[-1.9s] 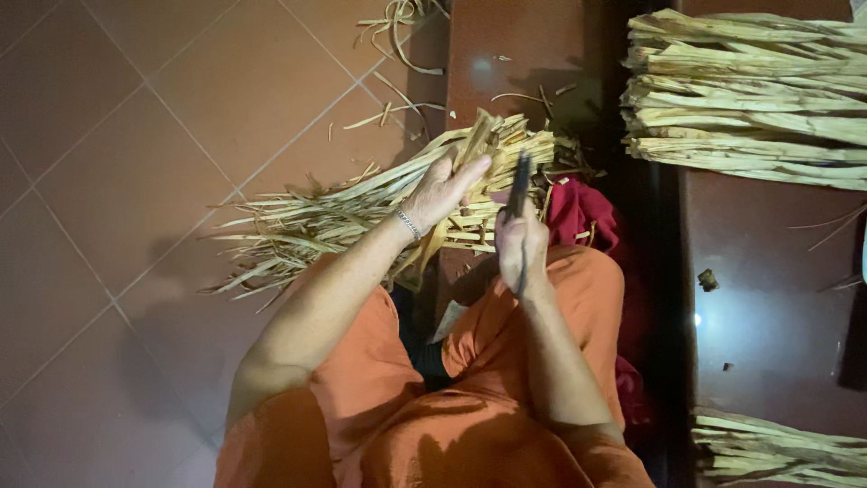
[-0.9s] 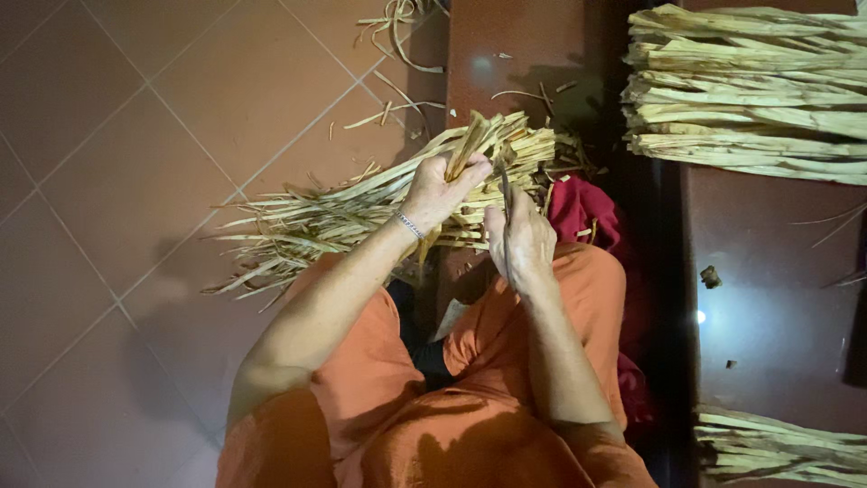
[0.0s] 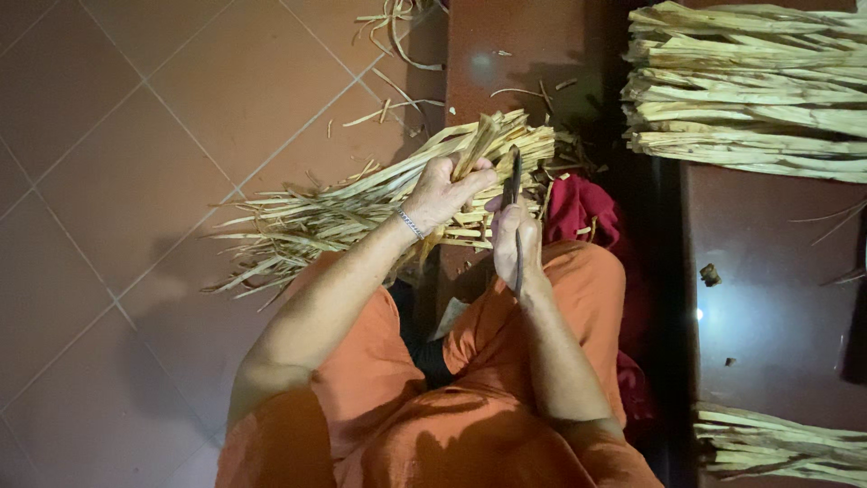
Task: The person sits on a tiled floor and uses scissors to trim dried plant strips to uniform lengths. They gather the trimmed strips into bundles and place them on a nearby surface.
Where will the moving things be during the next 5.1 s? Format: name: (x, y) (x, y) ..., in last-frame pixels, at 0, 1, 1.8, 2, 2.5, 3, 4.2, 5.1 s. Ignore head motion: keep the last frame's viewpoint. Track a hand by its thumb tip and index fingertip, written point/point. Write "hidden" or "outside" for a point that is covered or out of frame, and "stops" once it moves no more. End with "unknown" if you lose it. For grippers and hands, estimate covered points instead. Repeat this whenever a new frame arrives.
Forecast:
black metal scissors: (513, 195) (514, 196) (507, 196) (507, 197) (509, 197) (545, 197) (552, 205) (527, 195)
small bunch of dried plant strips: (461, 171) (462, 172) (452, 169) (453, 170) (456, 174) (471, 175) (482, 189) (456, 184)
left hand: (492, 176)/(490, 177) (493, 186)/(489, 182) (485, 172)/(474, 178) (488, 180)/(477, 184) (488, 188)/(480, 188) (493, 180)/(492, 174) (498, 215)/(494, 160) (485, 198)/(481, 192)
right hand: (514, 204)/(490, 204) (516, 203)/(491, 211) (507, 205)/(490, 200) (507, 205)/(493, 203) (507, 204)/(500, 203) (525, 195)/(519, 195) (512, 200)/(530, 171) (480, 208)/(506, 175)

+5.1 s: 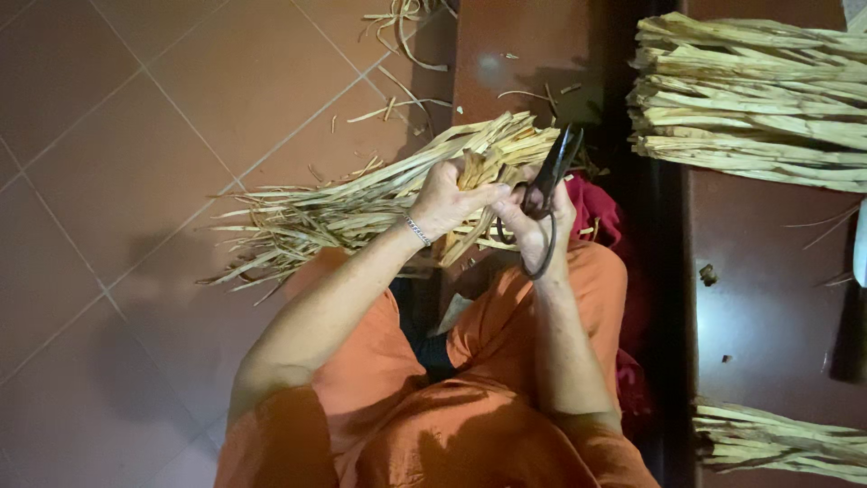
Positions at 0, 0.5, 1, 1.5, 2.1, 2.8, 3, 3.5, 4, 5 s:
black metal scissors: (543, 188) (508, 202) (510, 206) (510, 210) (530, 185) (512, 208) (513, 215) (514, 241) (516, 280) (516, 280)
small bunch of dried plant strips: (474, 176) (461, 173) (461, 173) (464, 177) (461, 172) (415, 119) (455, 146) (435, 186) (299, 182) (535, 168)
left hand: (503, 190)/(497, 185) (492, 169)/(491, 163) (493, 177)/(488, 169) (496, 185)/(486, 184) (486, 171)/(483, 168) (411, 60)/(413, 74) (421, 173)/(413, 176) outside outside (456, 160)/(489, 166)
right hand: (498, 200)/(523, 169) (507, 206)/(494, 202) (505, 214)/(503, 193) (508, 215)/(497, 213) (515, 196)/(514, 194) (486, 227)/(514, 193) (456, 259)/(497, 164) (471, 233)/(466, 233) (536, 189)/(541, 205) (480, 203)/(486, 196)

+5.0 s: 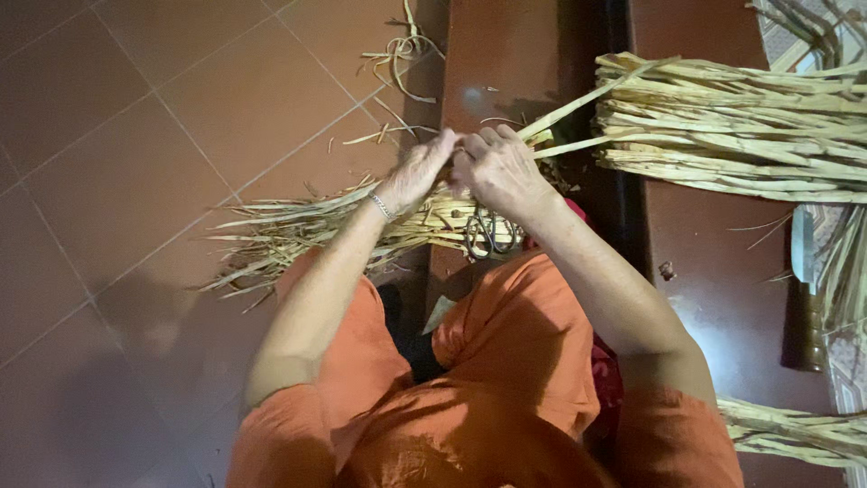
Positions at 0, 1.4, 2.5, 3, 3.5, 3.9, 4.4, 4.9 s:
black metal scissors: (486, 228) (483, 207) (490, 143) (522, 179) (559, 163) (558, 190) (464, 235) (473, 226)
small bunch of dried plant strips: (508, 142) (396, 113) (418, 128) (408, 123) (409, 128) (401, 128) (396, 134) (394, 133)
left hand: (443, 135)/(470, 147) (395, 102)/(396, 113) (431, 131)/(438, 135) (414, 126)/(419, 130) (411, 131)/(417, 137) (404, 125)/(406, 135) (399, 131)/(407, 134) (397, 130)/(400, 138)
right hand: (463, 170)/(468, 164) (484, 229)/(496, 210) (483, 171)/(491, 135) (534, 191)/(508, 163) (568, 165)/(541, 147) (580, 184)/(538, 173) (496, 219)/(443, 223) (502, 205)/(456, 214)

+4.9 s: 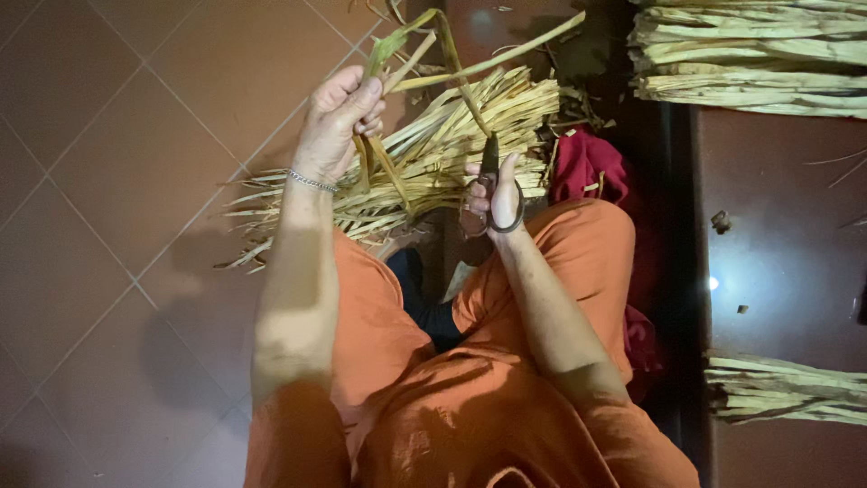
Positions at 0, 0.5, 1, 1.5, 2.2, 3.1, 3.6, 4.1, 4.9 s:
black metal scissors: (488, 183) (488, 177) (465, 185) (491, 153) (503, 148) (527, 151) (531, 155) (534, 151) (478, 166)
small bunch of dried plant strips: (374, 87) (344, 98) (320, 123) (326, 131) (339, 133) (359, 143) (369, 144) (371, 153) (311, 83)
left hand: (376, 83)/(382, 91) (334, 91)/(351, 87) (298, 127)/(327, 95) (307, 136)/(336, 106) (320, 139)/(343, 115) (339, 145)/(358, 126) (349, 145)/(368, 130) (350, 150)/(370, 140) (317, 87)/(301, 29)
right hand: (521, 154)/(468, 168) (507, 154)/(468, 166) (482, 182)/(443, 181) (500, 154)/(474, 129) (518, 143)/(481, 145) (558, 144)/(508, 153) (556, 160)/(514, 128) (552, 159)/(516, 156) (466, 187)/(493, 160)

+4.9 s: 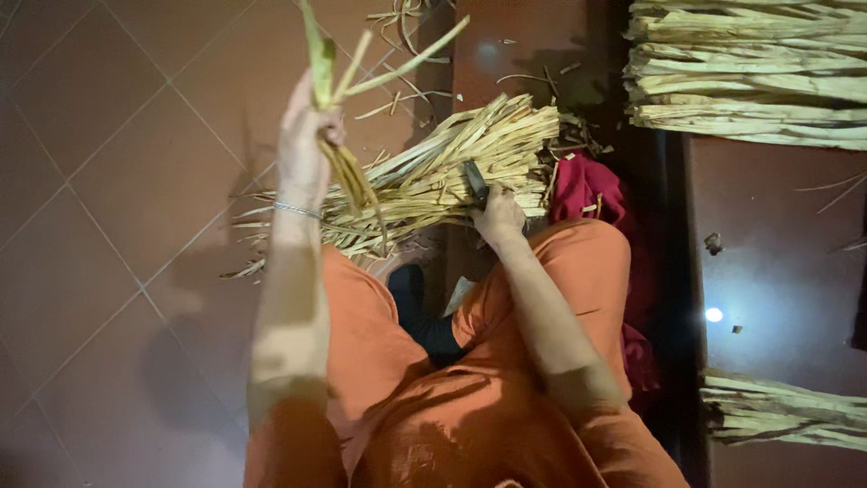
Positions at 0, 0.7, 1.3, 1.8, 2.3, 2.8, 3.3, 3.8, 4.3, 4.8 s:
black metal scissors: (481, 190) (478, 207) (475, 222) stops
small bunch of dried plant strips: (327, 108) (503, 146) (672, 147) outside hidden hidden hidden hidden hidden hidden
large bundle of dried plant strips: (753, 65) (753, 65) (753, 65) (753, 65) outside outside outside outside outside outside
left hand: (332, 112)/(320, 60) (460, 193)/(490, 148) (504, 203)/(506, 158) (734, 61)/(730, 7) (760, 50)/(768, 18) outside outside outside outside outside
right hand: (468, 209)/(495, 184) (477, 176)/(471, 165) outside outside outside (858, 115)/(855, 122) (841, 109)/outside (856, 107)/outside outside outside/(854, 115)

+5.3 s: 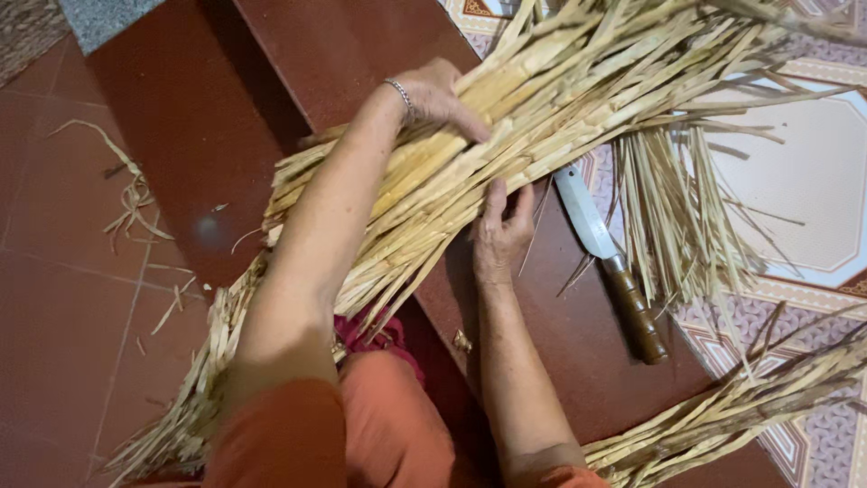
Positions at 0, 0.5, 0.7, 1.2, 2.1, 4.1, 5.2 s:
large bundle of dried plant strips: (481, 106) (436, 49) (412, 42) (327, 72) (288, 298) outside outside
left hand: (482, 140)/(475, 119) (458, 70)/outside (447, 68)/(434, 50) (394, 75)/(383, 57) (386, 293)/(335, 136) outside outside
right hand: (497, 181)/(517, 167) (504, 186)/(532, 186) (518, 178)/(524, 186) (534, 179)/(526, 199) (373, 177)/(375, 145) outside outside

